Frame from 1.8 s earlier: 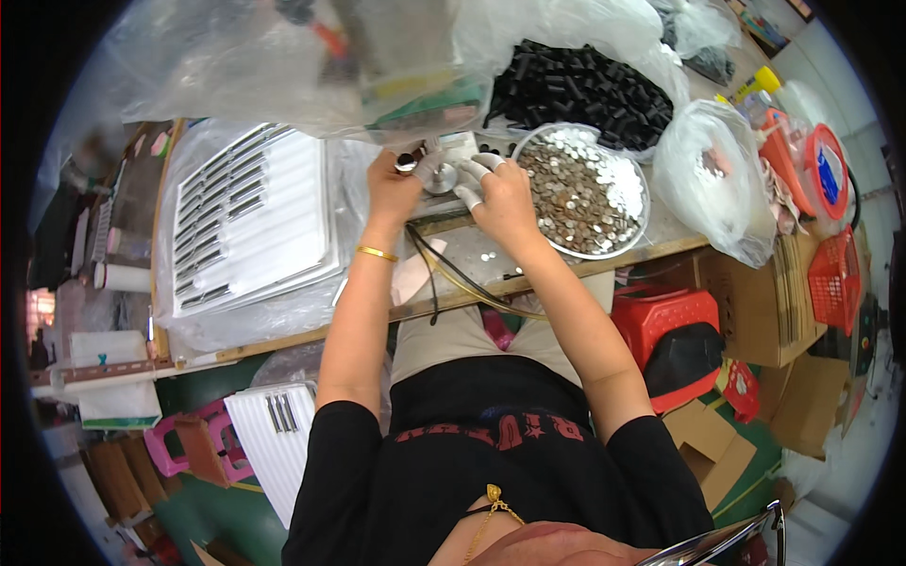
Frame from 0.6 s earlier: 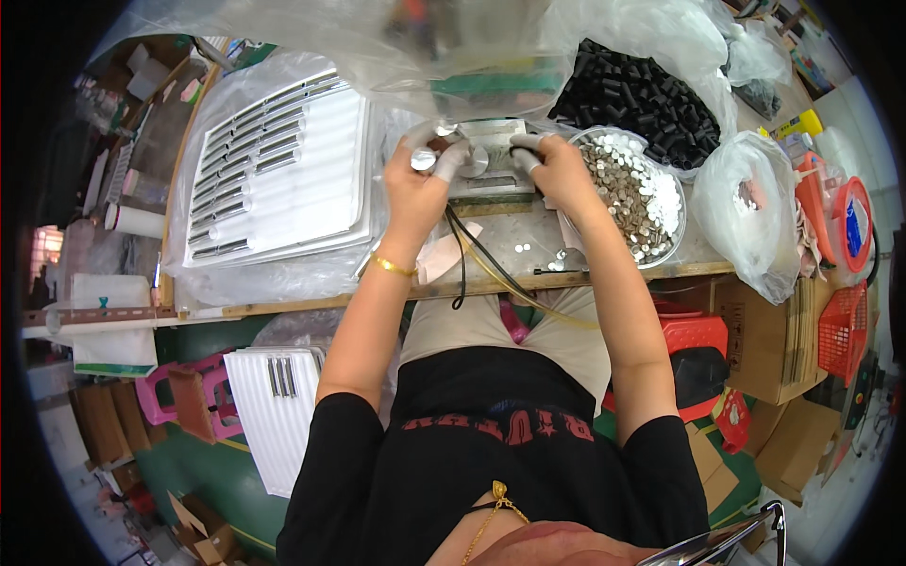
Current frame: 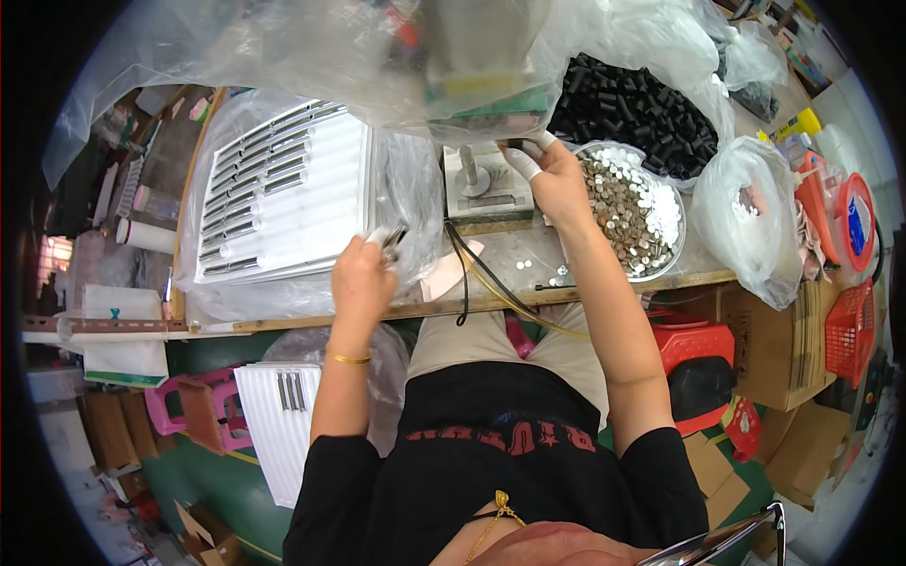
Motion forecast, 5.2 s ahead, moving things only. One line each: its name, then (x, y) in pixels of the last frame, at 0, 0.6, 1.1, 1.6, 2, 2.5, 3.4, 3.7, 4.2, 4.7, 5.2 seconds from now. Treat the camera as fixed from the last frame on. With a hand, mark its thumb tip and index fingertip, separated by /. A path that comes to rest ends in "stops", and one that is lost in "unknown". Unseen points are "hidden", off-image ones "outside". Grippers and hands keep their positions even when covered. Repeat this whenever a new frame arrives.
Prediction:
metal peg with round base: (474, 178) (479, 186) (484, 201) (486, 197) (486, 198) (491, 197) (488, 198) (490, 200) (490, 200) (489, 204) (491, 194)
chrome tube: (392, 241) (377, 273) stops
chrome tube: (385, 255) (465, 183) (467, 213) (467, 209) (467, 212) (478, 208) (459, 194) (440, 163) (452, 158) (462, 165) (474, 168)
black plastic sleeve: (512, 146) (480, 147) (485, 176) (485, 176) (485, 176) (485, 176) (490, 177) (492, 178) hidden hidden hidden
left hand: (389, 256)/(388, 229) (484, 192)/(456, 191) (491, 217)/(465, 212) (492, 213)/(470, 200) (491, 214)/(469, 204) (495, 209)/(470, 205) (483, 202)/(460, 181) (444, 159)/(435, 139) (469, 153)/(458, 135) (485, 168)/(475, 152) (488, 186)/(479, 168)
right hand: (504, 152)/(504, 129) (477, 164)/(469, 141) (492, 208)/(489, 172) (619, 173)/(619, 167) (617, 180)/(617, 174) (607, 174)/(610, 171) (499, 164)/(499, 154) (497, 167)/(497, 159) (495, 167)/(494, 159) (491, 203)/(492, 181) (491, 209)/(495, 190)

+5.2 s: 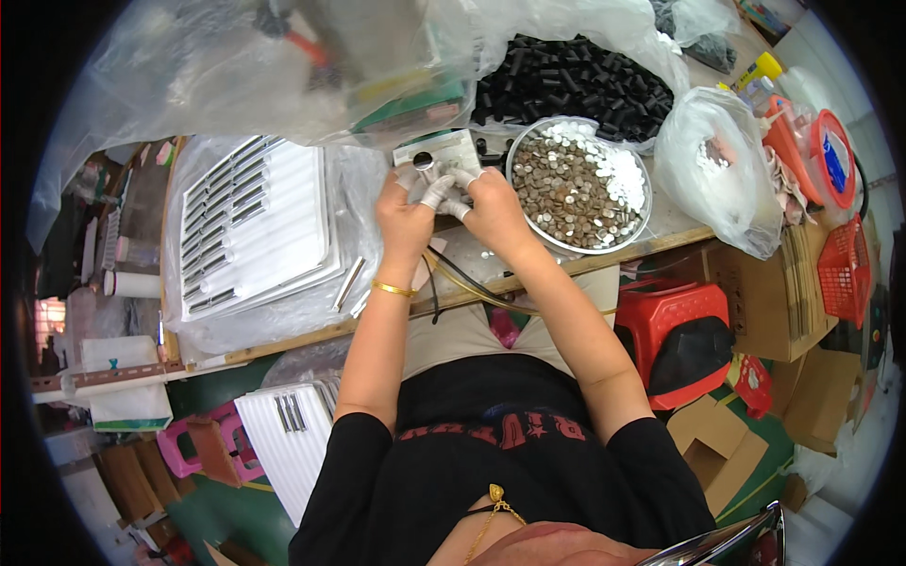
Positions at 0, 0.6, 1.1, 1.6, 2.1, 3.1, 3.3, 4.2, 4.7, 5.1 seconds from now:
metal peg with round base: (449, 190) (449, 178) (444, 178) (448, 178) (448, 178) (458, 195) (459, 194) (460, 193) (465, 197) (470, 195)
chrome tube: (428, 167) (431, 161) (427, 155) (350, 238) (321, 302) stops
black plastic sleeve: hidden hidden hidden (431, 150) (440, 166) (440, 166) (440, 166) (440, 166) (440, 166) (436, 175)
left hand: (443, 182)/(431, 166) (452, 171)/(443, 161) (453, 164)/(440, 151) (355, 249)/(340, 229) (383, 260)/(357, 238) (469, 205)/(444, 185) (471, 201)/(445, 186) (473, 202)/(443, 182) (476, 208)/(450, 189) (479, 204)/(450, 185)
right hand: (451, 204)/(452, 185) (507, 166)/(512, 153) (494, 148)/(495, 137) (457, 148)/(457, 129) (495, 154)/(495, 137) (599, 147)/(598, 141) (598, 148)/(599, 142) (586, 147)/(576, 140) (574, 153)/(570, 143) (464, 162)/(459, 149)

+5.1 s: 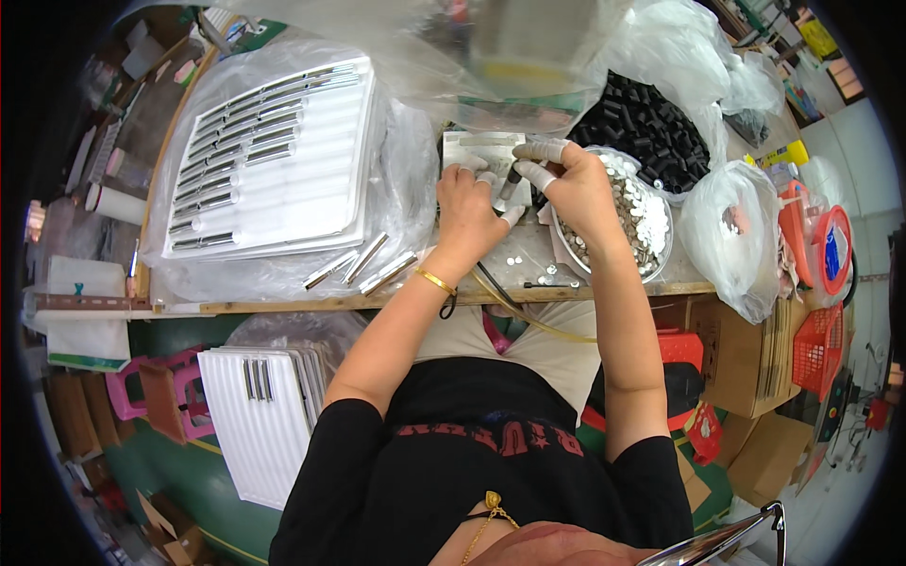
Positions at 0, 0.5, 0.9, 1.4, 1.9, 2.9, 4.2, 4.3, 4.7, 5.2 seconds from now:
metal peg with round base: (507, 198) (499, 198) (509, 192) (504, 190) (498, 192) hidden (495, 174) (493, 171) (500, 187) (496, 183)
chrome tube: hidden hidden hidden hidden (275, 151) (498, 149) (486, 146) (482, 146) (495, 151) (494, 202)
chrome tube: hidden hidden hidden hidden (270, 156) (472, 158) (470, 157) (467, 158) (484, 161) (466, 221)
chrome tube: hidden hidden hidden hidden (265, 162) (457, 177) (462, 164) (460, 164) (476, 169) (453, 250)
left hand: (514, 209)/(491, 183) (514, 209)/(488, 180) (397, 189)/(403, 160) (264, 153)/(277, 123) (256, 161)/(262, 149) (493, 170)/(485, 152) (495, 159)/(479, 146) (492, 160)/(476, 150) (502, 170)/(493, 147) (462, 220)/(473, 186)
right hand: (523, 166)/(521, 152) (517, 167)/(517, 148) (544, 186)/(549, 162) (555, 208)/(554, 191) (494, 197)/(508, 178) (480, 204)/(489, 186) (542, 191)/(553, 173) (552, 188)/(562, 171) (546, 165)/(541, 162) (540, 166)/(542, 149)

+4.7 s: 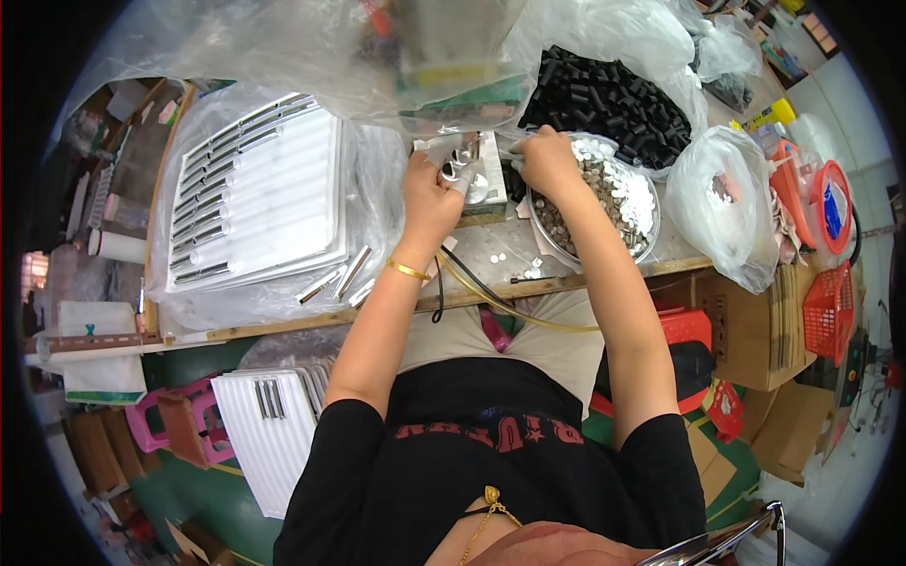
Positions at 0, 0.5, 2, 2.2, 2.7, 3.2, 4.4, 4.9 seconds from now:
chrome tube: (466, 153) (461, 204) (326, 288) (326, 288) (326, 288) (326, 288) hidden hidden
chrome tube: (456, 164) (434, 226) (420, 213) (428, 210) (459, 197) (454, 203) (449, 318) (484, 326)
chrome tube: (449, 173) (425, 255) (413, 218) (420, 215) (455, 207) hidden hidden hidden
black plastic sleeve: hidden (514, 149) (468, 163) stops
left hand: (474, 170)/(462, 149) (432, 224)/(434, 191) (427, 218)/(417, 208) (431, 215)/(423, 200) (458, 203)/(452, 188) (452, 204)/(442, 191) (437, 349)/(437, 347) (469, 335)/(466, 329)
right hand: (524, 159)/(519, 156) (514, 161)/(514, 143) (598, 162)/(589, 157) (596, 166)/(594, 159) (539, 162)/(539, 152) (496, 175)/(474, 156) (472, 162)/(478, 151) (477, 160)/(481, 149)

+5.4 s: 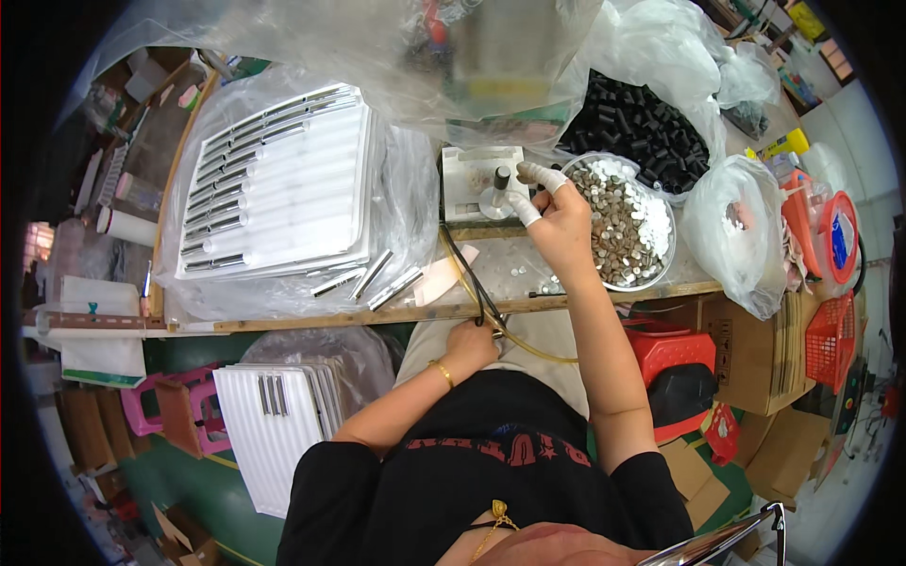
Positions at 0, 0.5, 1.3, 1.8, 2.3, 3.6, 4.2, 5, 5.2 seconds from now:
metal peg with round base: (497, 201) (497, 201) (495, 208) (494, 208) (497, 208) (498, 207) (498, 207) (478, 180) (483, 180)
chrome tube: (472, 353) (442, 373) (442, 165) (461, 161) (458, 166) (448, 231) (498, 162) (474, 162) (476, 160)
chrome tube: hidden hidden (380, 165) (406, 157) (403, 170) (422, 246) (487, 177) (460, 173) hidden
left hand: (491, 343)/(488, 333) (430, 376)/(421, 368) (422, 153)/(405, 179) (449, 149)/(429, 170) (451, 163)/(437, 161) (478, 243)/(469, 216) (512, 189)/(479, 190) (483, 175)/(455, 173) (494, 179)/(459, 184)
right hand: (513, 196)/(523, 166) (516, 188)/(525, 162) (494, 207)/(503, 190) (494, 208)/(502, 189) (502, 198)/(511, 174) (540, 232)/(542, 212) (544, 228)/(545, 210) (550, 199)/(550, 183) (541, 198)/(541, 182)

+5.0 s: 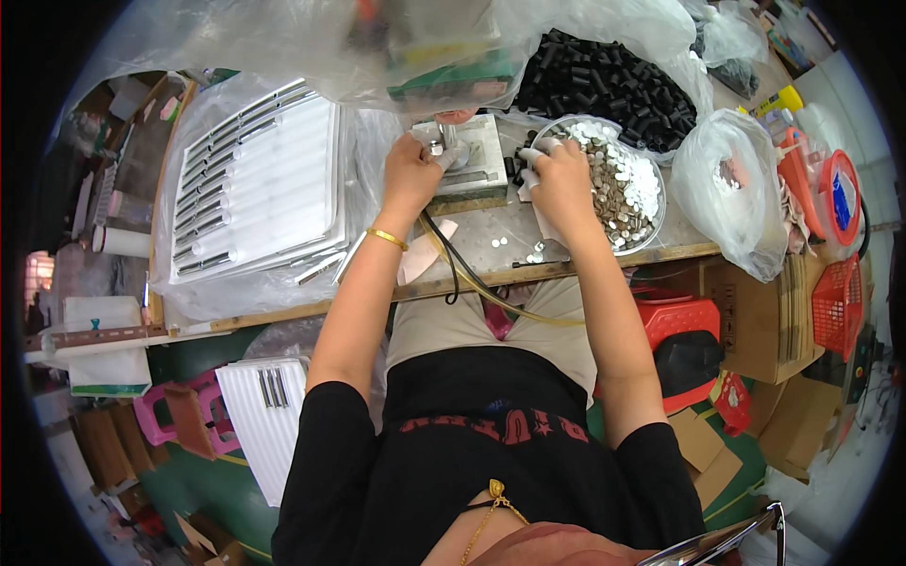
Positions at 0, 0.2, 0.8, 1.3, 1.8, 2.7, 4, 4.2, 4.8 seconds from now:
metal peg with round base: (453, 156) (457, 154) (465, 168) (465, 168) (465, 168) (466, 168) (461, 175) stops
chrome tube: (446, 137) (447, 135) (391, 199) (319, 273) stops
chrome tube: (435, 150) hidden hidden hidden (362, 242) (451, 175) (403, 143) (411, 144) (432, 136)
black plastic sleeve: hidden hidden (482, 138) (461, 141) (462, 145) (462, 145) (462, 145) (462, 145) hidden
left hand: (458, 150)/(429, 151) (468, 153)/(433, 161) (396, 222)/(382, 202) (312, 296)/(303, 288) (392, 242)/(377, 214) (476, 181)/(450, 164) (431, 146)/(411, 123) (434, 148)/(413, 124) (454, 145)/(443, 132)
right hand: (529, 168)/(528, 152) (522, 168)/(520, 152) (478, 155)/(479, 123) (460, 164)/(465, 131) (568, 154)/(569, 145) (507, 137)/(504, 127) (489, 160)/(487, 137) (473, 164)/(480, 139) (464, 172)/(469, 149)

